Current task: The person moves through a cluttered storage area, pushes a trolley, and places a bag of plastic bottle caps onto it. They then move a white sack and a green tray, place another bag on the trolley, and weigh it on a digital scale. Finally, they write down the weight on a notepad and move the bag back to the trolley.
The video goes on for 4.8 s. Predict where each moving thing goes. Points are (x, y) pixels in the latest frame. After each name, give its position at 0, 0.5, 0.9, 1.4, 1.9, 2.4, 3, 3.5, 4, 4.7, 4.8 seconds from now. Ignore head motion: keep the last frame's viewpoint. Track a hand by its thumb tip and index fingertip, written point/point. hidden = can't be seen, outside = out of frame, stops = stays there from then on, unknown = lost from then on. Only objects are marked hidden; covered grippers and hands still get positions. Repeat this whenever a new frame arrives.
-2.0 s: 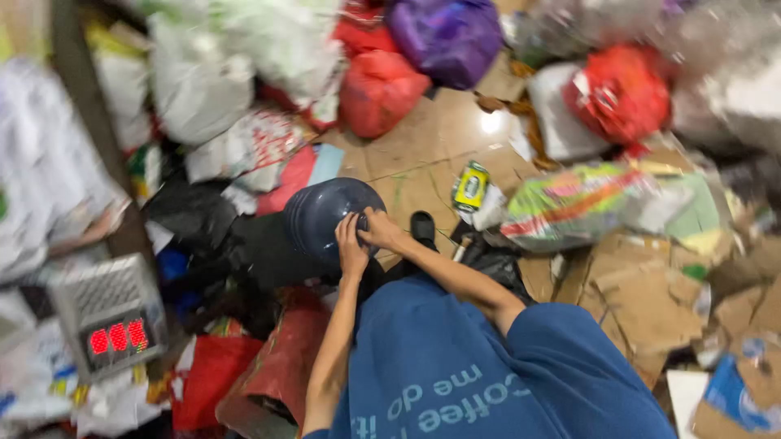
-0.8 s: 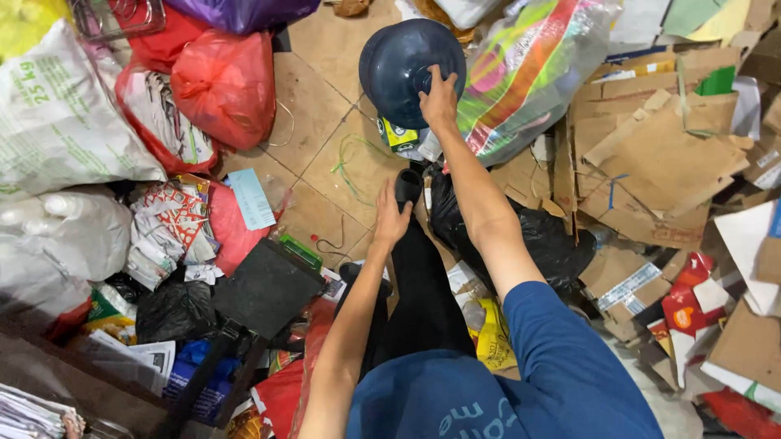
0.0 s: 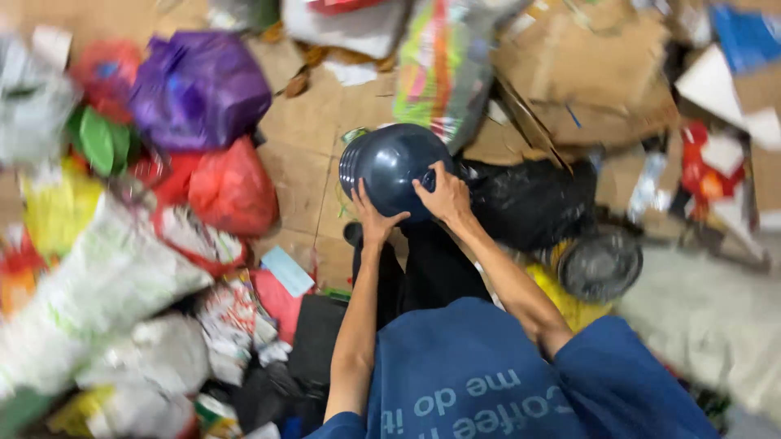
dark blue water jug: (395, 172) (494, 192) (516, 156) (547, 122) (547, 122) (547, 122) hidden hidden hidden hidden hidden
left hand: (410, 216)/(358, 179) (474, 224)/(463, 181) (498, 205)/(506, 162) (501, 176)/(516, 138) (353, 199)/(327, 158) (167, 197)/(92, 186) (32, 90)/outside outside outside outside outside
right hand: (416, 182)/(433, 167) (516, 220)/(541, 215) (530, 179)/(561, 169) (498, 174)/(529, 148) (355, 185)/(350, 147) (169, 188)/(126, 156) (33, 91)/outside outside outside outside outside

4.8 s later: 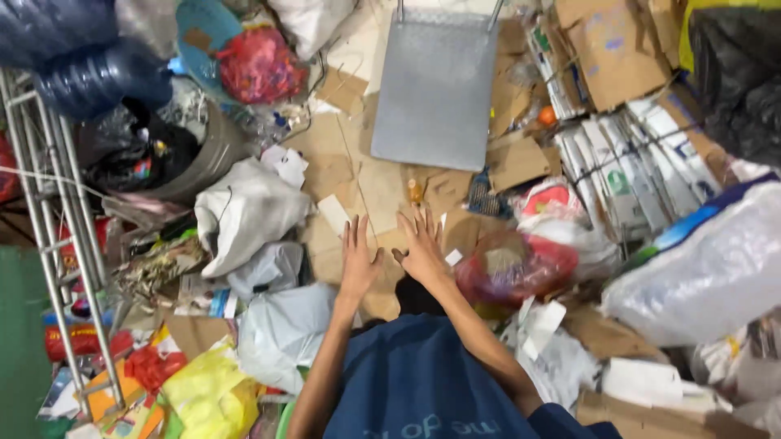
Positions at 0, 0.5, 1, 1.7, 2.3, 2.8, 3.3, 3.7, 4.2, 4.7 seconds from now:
silver platform trolley: (434, 88) (434, 88) (434, 88) (434, 88) outside outside outside outside outside outside
left hand: (382, 248)/(364, 214) (375, 148)/(358, 113) (327, 25)/outside outside outside outside outside outside outside outside
right hand: (393, 250)/(399, 210) (393, 149)/(400, 111) (330, 33)/outside outside outside outside outside outside outside outside

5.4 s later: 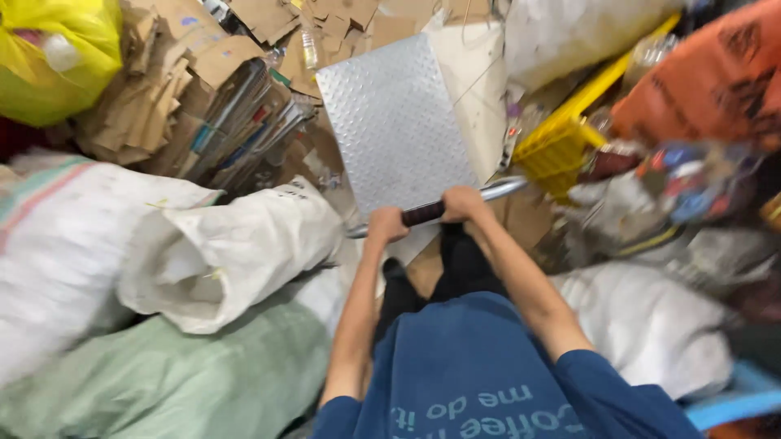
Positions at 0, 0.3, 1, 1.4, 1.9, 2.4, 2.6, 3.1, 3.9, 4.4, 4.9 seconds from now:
silver platform trolley: (397, 132) (409, 170) (424, 292) (424, 363) (445, 435) outside outside outside outside outside (475, 432)
left hand: (403, 229)/(401, 221) (407, 266)/(405, 259) (398, 377)/(397, 367) outside/(400, 427) outside outside outside outside outside outside outside
right hand: (445, 217)/(448, 209) (451, 259)/(453, 250) (445, 374)/(447, 363) outside/(453, 437) outside outside outside outside outside outside outside

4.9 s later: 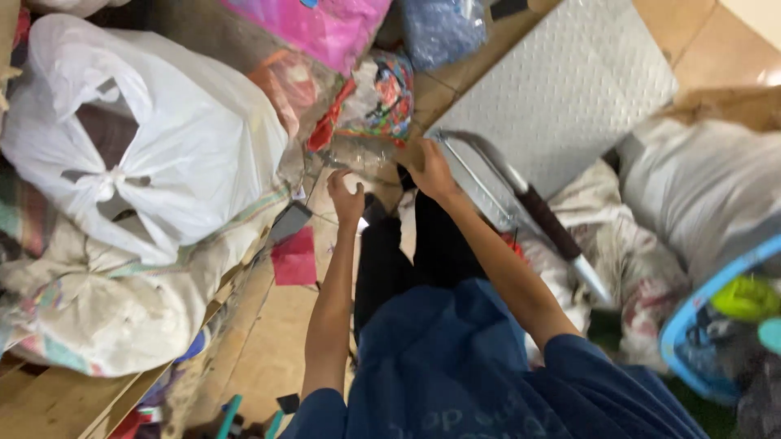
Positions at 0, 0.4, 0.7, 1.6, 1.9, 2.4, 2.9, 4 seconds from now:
silver platform trolley: (555, 110) (555, 110) (555, 110) (555, 110) (555, 110) (555, 110) (555, 110) (591, 119)
orange and clear bag of bottle caps: (372, 100) (380, 101) (384, 107) (471, 79) (577, 73) (696, 134) (596, 177) outside
left hand: (359, 183)/(349, 169) (325, 142)/(323, 145) (335, 145)/(338, 142) (430, 51)/(420, 36) (587, 4)/outside (711, 78)/(729, 70) (606, 145)/(616, 136) (567, 241)/(585, 206)
right hand: (409, 164)/(414, 138) (365, 97)/(387, 68) (409, 111)/(410, 106) (514, 122)/(506, 106) (570, 144)/(565, 129) (611, 208)/(617, 180) (534, 185)/(532, 186) (556, 268)/(564, 265)

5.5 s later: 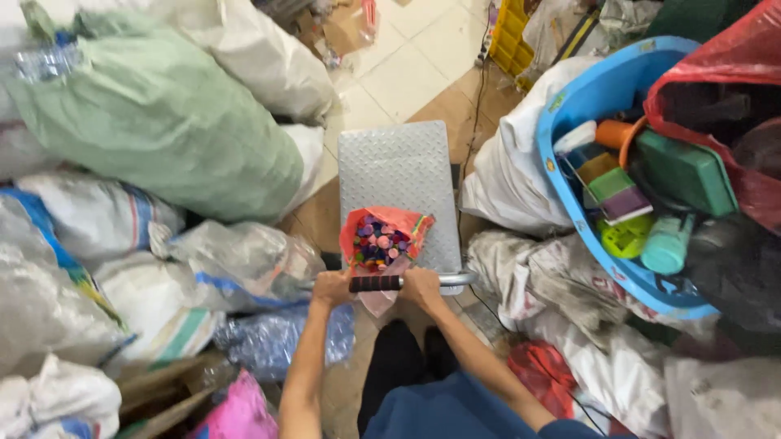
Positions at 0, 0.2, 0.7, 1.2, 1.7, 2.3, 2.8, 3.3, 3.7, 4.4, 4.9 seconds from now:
silver platform trolley: (398, 205) (391, 174) (379, 94) (391, 4) outside outside outside outside outside outside outside
left hand: (356, 284)/(347, 275) (354, 248)/(347, 240) (347, 165)/(343, 151) (359, 65)/(357, 62) outside outside outside outside outside outside outside
right hand: (402, 287)/(407, 282) (397, 249)/(404, 244) (391, 169)/(395, 167) (405, 75)/(409, 74) outside outside outside outside outside outside outside

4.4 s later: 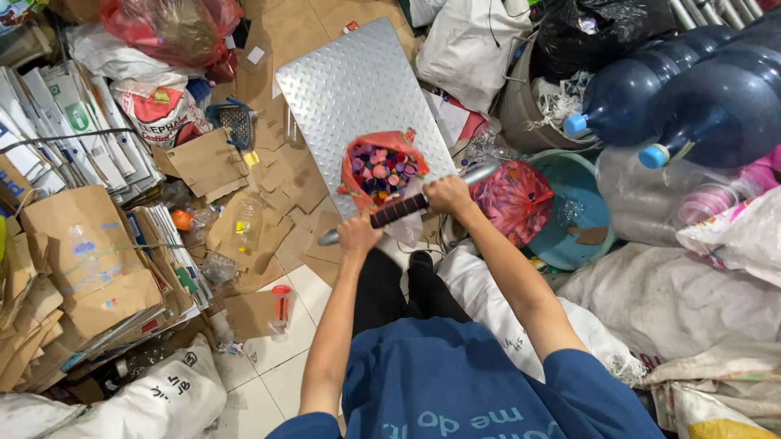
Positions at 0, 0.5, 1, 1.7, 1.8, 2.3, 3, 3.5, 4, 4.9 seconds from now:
silver platform trolley: (364, 124) (323, 39) outside outside outside outside outside outside (309, 105) (309, 105)
left hand: (382, 225)/(368, 216) (349, 137)/(339, 129) (313, 59)/(303, 57) outside outside outside (280, 54)/(270, 40) (185, 103)/(175, 87) outside outside
right hand: (428, 203)/(433, 195) (402, 115)/(404, 109) (369, 40)/(370, 34) outside outside outside (340, 41)/(340, 40) (322, 64)/(316, 62) outside outside

